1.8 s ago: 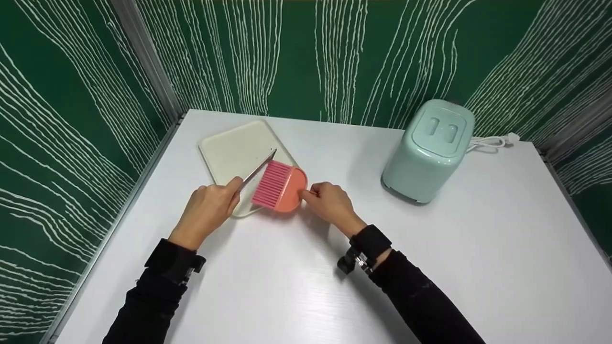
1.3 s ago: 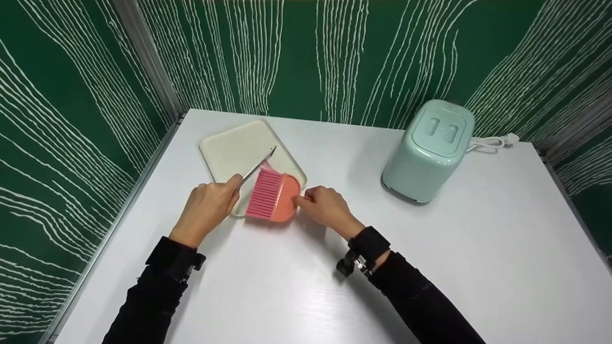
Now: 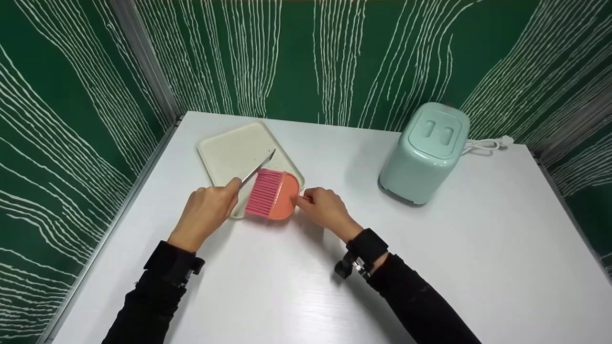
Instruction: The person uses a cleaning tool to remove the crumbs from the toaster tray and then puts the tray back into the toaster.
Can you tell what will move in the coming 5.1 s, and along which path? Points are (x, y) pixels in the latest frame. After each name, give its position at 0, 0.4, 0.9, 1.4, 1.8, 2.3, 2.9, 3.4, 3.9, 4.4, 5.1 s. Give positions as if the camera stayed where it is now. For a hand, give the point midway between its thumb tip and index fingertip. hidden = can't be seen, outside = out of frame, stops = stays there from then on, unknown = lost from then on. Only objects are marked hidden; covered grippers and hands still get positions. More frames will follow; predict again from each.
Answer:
orange hand brush with pink bristles: (280, 196) (287, 188) (287, 189) (287, 188) (292, 185) (295, 185) (303, 175) (319, 166) (332, 167) (327, 171) (326, 173)
left hand: (247, 189) (247, 190) (245, 188) (248, 190) (251, 192) (250, 190) (251, 187) (252, 186) (251, 187) (256, 185) (261, 185)
right hand: (314, 201) (318, 196) (319, 198) (319, 197) (322, 195) (325, 193) (333, 188) (344, 182) (354, 183) (349, 186) (350, 188)

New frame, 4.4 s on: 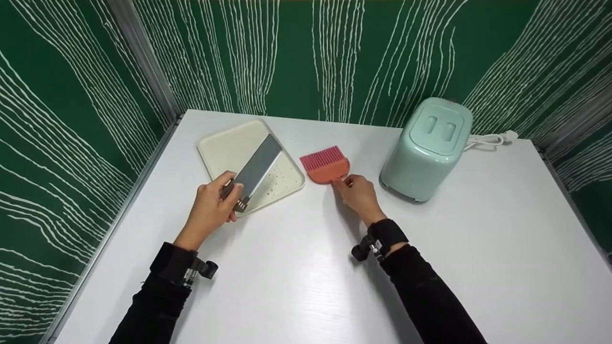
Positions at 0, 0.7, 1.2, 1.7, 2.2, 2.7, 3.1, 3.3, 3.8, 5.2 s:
metal toaster crumb tray with dark handle: (256, 169) (261, 168) (269, 170) (282, 172) (305, 178) (337, 191) (359, 207) (366, 210) (379, 214) (390, 213)
left hand: (256, 183) (261, 183) (268, 185) (283, 184) (306, 188) (337, 201) (361, 214) (366, 217) (377, 224) (393, 221)
right hand: (350, 183) (351, 185) (353, 186) (373, 166) (417, 149) (442, 148) (442, 152) stops

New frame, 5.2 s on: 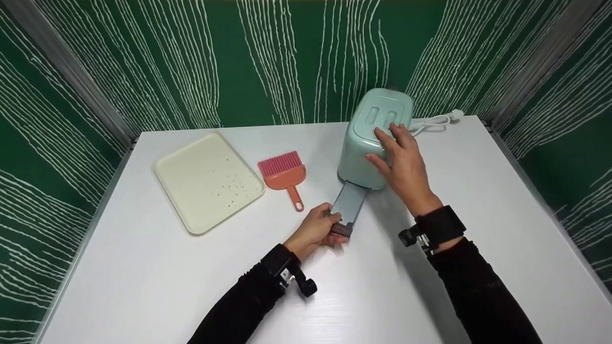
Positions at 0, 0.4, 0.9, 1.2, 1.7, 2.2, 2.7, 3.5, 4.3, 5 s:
metal toaster crumb tray with dark handle: (348, 205) (351, 204) (353, 199) (355, 197) (355, 194) (356, 192) (357, 191) (359, 191) stops
left hand: (352, 213) (356, 207) (362, 201) (363, 194) (363, 198) (362, 194) (363, 192) (365, 189) stops

